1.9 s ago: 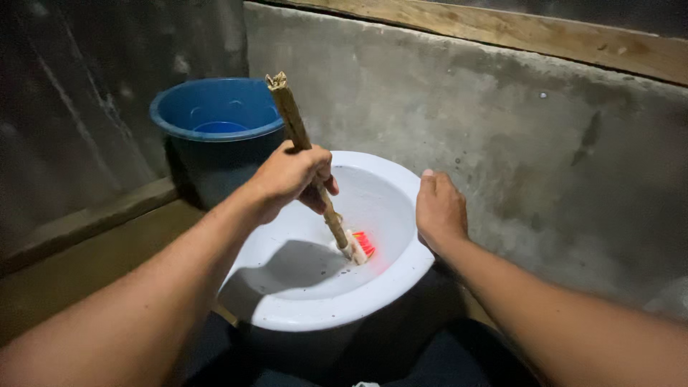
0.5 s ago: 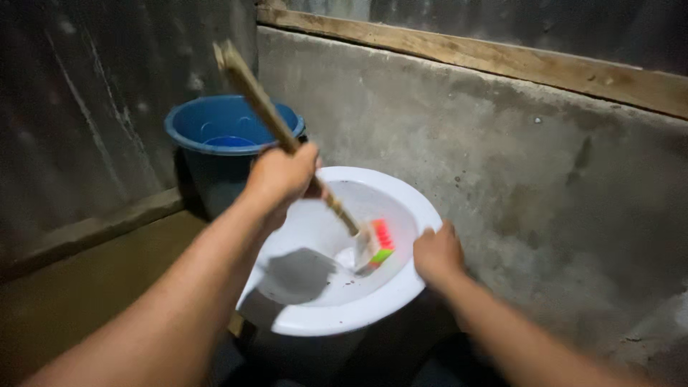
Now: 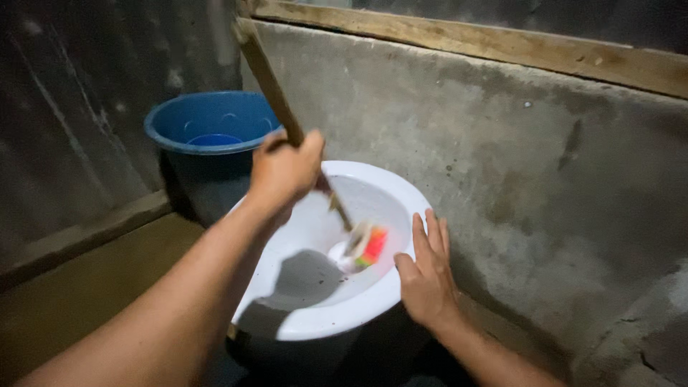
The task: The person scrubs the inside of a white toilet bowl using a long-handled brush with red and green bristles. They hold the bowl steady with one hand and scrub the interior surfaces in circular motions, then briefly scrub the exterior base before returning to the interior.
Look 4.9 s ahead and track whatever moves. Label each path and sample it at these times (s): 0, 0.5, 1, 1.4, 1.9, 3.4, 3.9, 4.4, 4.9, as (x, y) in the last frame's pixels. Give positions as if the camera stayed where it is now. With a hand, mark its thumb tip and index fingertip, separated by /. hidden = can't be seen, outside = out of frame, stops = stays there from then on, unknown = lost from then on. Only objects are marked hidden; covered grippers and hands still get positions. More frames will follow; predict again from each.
long wooden-handled brush with red and green bristles: (306, 159) (302, 162) (295, 169) (312, 181) (295, 189) (294, 178) (317, 165) (321, 156) (285, 191)
left hand: (316, 138)/(319, 160) (309, 150)/(313, 167) (299, 145)/(303, 158) (326, 163)/(327, 178) (307, 175)/(312, 191) (302, 155)/(307, 175) (324, 144)/(326, 160) (329, 124)/(325, 157) (290, 183)/(289, 187)
right hand: (400, 251)/(423, 216) (403, 253)/(419, 212) (402, 211)/(419, 189) (420, 193)/(419, 212) (422, 205)/(418, 214) (421, 200)/(413, 214) (417, 198)/(417, 206) (418, 199)/(413, 214) (415, 197)/(413, 210)

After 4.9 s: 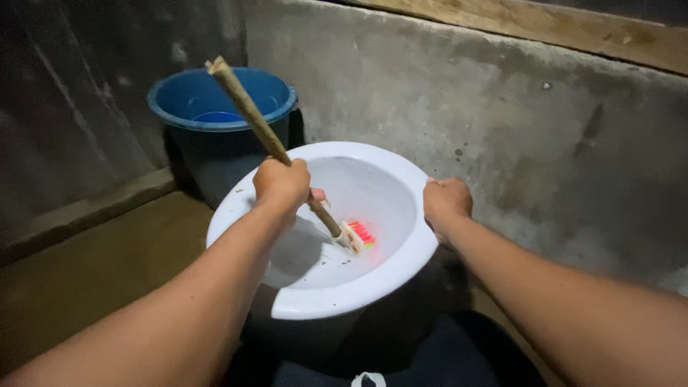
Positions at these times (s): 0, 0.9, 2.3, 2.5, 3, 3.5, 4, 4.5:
long wooden-handled brush with red and green bristles: (292, 172) (310, 164) (284, 169) (293, 176) (293, 164) (295, 148) (317, 144) (310, 135)
left hand: (297, 163)/(297, 168) (328, 155)/(331, 170) (312, 160)/(320, 176) (320, 164)/(329, 181) (328, 159)/(332, 176) (326, 141)/(334, 161) (338, 146)/(340, 164) (332, 127)/(338, 149)
right hand: (428, 179)/(426, 192) (429, 178)/(428, 186) (420, 206)/(434, 177) (400, 203)/(417, 183) (386, 212)/(410, 181) (412, 220)/(408, 185) (415, 218)/(410, 182) (417, 217)/(409, 184)

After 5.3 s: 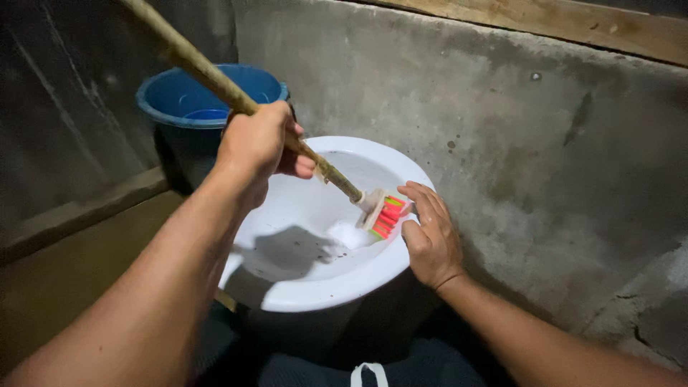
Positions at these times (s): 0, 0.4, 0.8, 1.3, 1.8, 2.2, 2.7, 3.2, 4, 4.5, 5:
long wooden-handled brush with red and green bristles: (274, 127) (274, 177) (295, 169) (290, 143) (290, 131) (304, 151) (306, 150) (327, 131) (310, 150) (307, 116) (309, 118)
left hand: (281, 121)/(292, 134) (286, 165)/(294, 174) (312, 157)/(315, 168) (309, 138)/(314, 155) (305, 127)/(310, 143) (323, 146)/(322, 162) (312, 148)/(318, 176) (352, 102)/(339, 144) (320, 132)/(317, 155) (317, 101)/(320, 136) (322, 108)/(324, 131)
right hand: (410, 223)/(404, 191) (411, 222)/(401, 191) (411, 223)/(404, 193) (414, 222)/(404, 193) (412, 222)/(404, 192) (411, 221)/(402, 193) (412, 221)/(403, 192) (410, 219)/(401, 192) (410, 221)/(403, 191) (408, 221)/(416, 180) (409, 219)/(417, 177)

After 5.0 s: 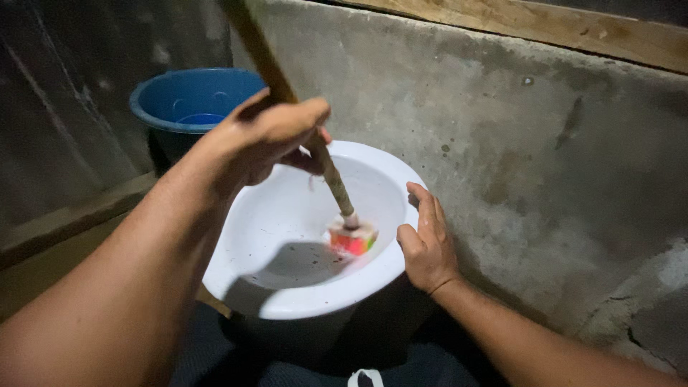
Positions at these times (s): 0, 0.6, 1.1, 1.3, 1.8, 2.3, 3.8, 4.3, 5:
long wooden-handled brush with red and green bristles: (305, 129) (278, 135) (249, 170) (237, 147) (222, 158) (244, 155) (209, 158) (199, 148) (254, 140)
left hand: (318, 119)/(321, 141) (303, 127)/(311, 150) (297, 183)/(294, 187) (264, 149)/(263, 165) (259, 160)/(240, 165) (282, 158)/(266, 168) (241, 154)/(230, 165) (227, 137)/(219, 152) (281, 137)/(274, 154)
right hand: (406, 228)/(413, 187) (405, 227)/(409, 189) (379, 209)/(407, 190) (379, 213)/(407, 188) (382, 217)/(407, 189) stops

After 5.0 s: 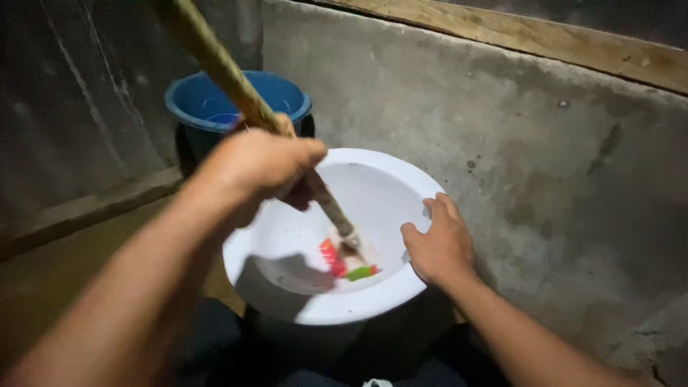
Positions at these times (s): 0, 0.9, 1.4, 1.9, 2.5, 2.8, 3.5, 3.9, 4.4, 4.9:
long wooden-handled brush with red and green bristles: (285, 148) (264, 147) (254, 149) (299, 158) (308, 174) (202, 138) (264, 148) (310, 155) (330, 170) (320, 150)
left hand: (312, 146)/(304, 163) (291, 143)/(282, 159) (282, 144)/(270, 154) (332, 162)/(317, 166) (344, 180)/(330, 189) (234, 129)/(212, 136) (293, 151)/(282, 161) (352, 172)/(336, 165) (346, 154)/(332, 163) (330, 127)/(327, 152)

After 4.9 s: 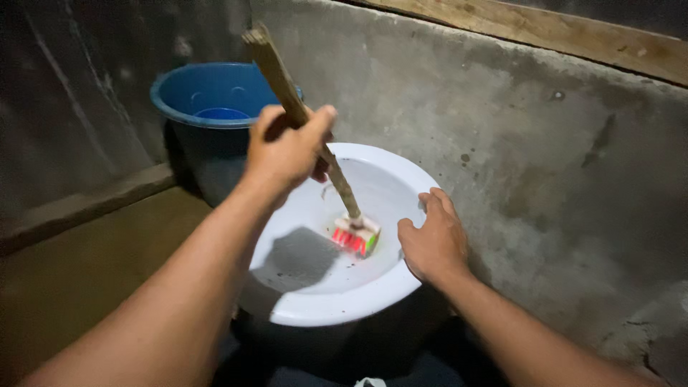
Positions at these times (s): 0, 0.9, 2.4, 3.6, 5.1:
long wooden-handled brush with red and green bristles: (315, 140) (290, 155) (246, 169) (257, 138) (226, 140)
left hand: (326, 116)/(322, 142) (308, 144)/(304, 153) (252, 155)/(259, 166) (281, 133)/(287, 153) (255, 128)/(267, 153)
right hand: (407, 222)/(427, 195) (434, 190)/(432, 188) (438, 191)/(433, 191) (429, 193)/(431, 187) (423, 191)/(431, 187)

